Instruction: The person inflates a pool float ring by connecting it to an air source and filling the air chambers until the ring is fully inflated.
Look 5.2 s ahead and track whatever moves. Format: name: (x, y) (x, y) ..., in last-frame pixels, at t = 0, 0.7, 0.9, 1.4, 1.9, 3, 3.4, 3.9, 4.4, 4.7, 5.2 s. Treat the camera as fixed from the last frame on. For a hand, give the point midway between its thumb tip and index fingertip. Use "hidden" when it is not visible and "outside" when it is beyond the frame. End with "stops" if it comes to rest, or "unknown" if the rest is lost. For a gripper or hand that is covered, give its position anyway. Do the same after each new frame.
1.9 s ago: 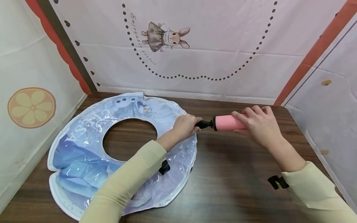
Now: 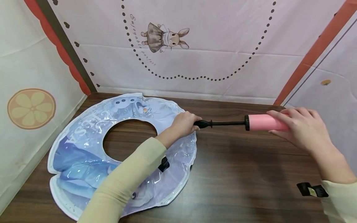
pink and black hand air pump: (257, 123) (226, 124) (238, 124) (241, 123) (229, 125) (227, 124) (263, 123) (224, 124) (241, 125) (258, 121) (223, 122)
right hand: (269, 124) (235, 124) (245, 125) (252, 122) (238, 125) (236, 124) (275, 124) (233, 123) (252, 124) (270, 122) (231, 122)

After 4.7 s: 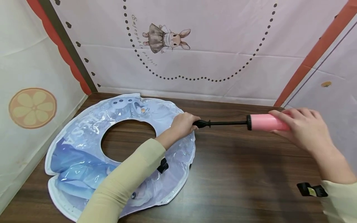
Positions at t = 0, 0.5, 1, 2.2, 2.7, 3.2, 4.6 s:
pink and black hand air pump: (258, 122) (224, 123) (258, 120) (260, 119) (227, 122) (239, 122) (260, 121)
right hand: (271, 123) (232, 123) (266, 121) (272, 120) (236, 122) (247, 123) (271, 123)

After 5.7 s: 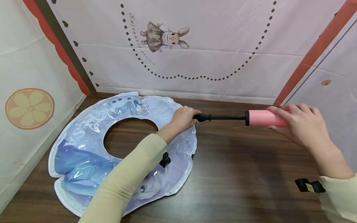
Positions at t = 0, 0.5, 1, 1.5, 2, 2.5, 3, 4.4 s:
pink and black hand air pump: (257, 118) (225, 119) (246, 120) (238, 119) (232, 120) (258, 122) (225, 122) (235, 125)
left hand: (198, 119) (200, 121) (201, 121) (202, 121) (202, 124) (201, 124) (200, 123) (202, 126)
right hand: (264, 119) (234, 119) (255, 120) (245, 119) (241, 120) (268, 123) (233, 123) (241, 127)

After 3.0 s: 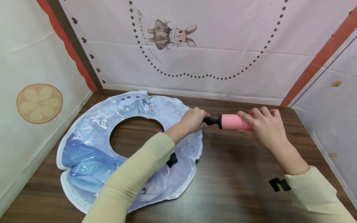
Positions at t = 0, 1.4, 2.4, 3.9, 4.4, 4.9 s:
pink and black hand air pump: (231, 121) (242, 125) (236, 124) (253, 125) (244, 124) (235, 122)
right hand: (239, 123) (248, 127) (244, 126) (265, 126) (251, 124) (241, 122)

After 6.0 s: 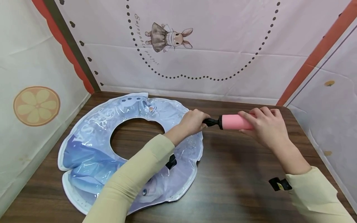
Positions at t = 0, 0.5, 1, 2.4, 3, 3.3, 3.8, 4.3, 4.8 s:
pink and black hand air pump: (232, 122) (265, 121) (231, 121) (236, 120) (249, 121) (233, 121) (260, 120) (236, 118) (247, 119)
right hand: (241, 122) (275, 122) (240, 121) (242, 121) (257, 122) (240, 121) (270, 121) (244, 119) (255, 119)

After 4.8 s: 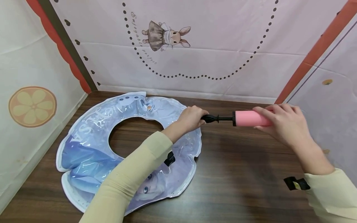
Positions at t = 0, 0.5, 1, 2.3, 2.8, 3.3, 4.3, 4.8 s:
pink and black hand air pump: (245, 118) (244, 119) (236, 119) (250, 120) (239, 119) (239, 118) (231, 119) (249, 121)
right hand: (253, 119) (253, 119) (242, 120) (260, 121) (243, 119) (247, 120) (237, 120) (260, 123)

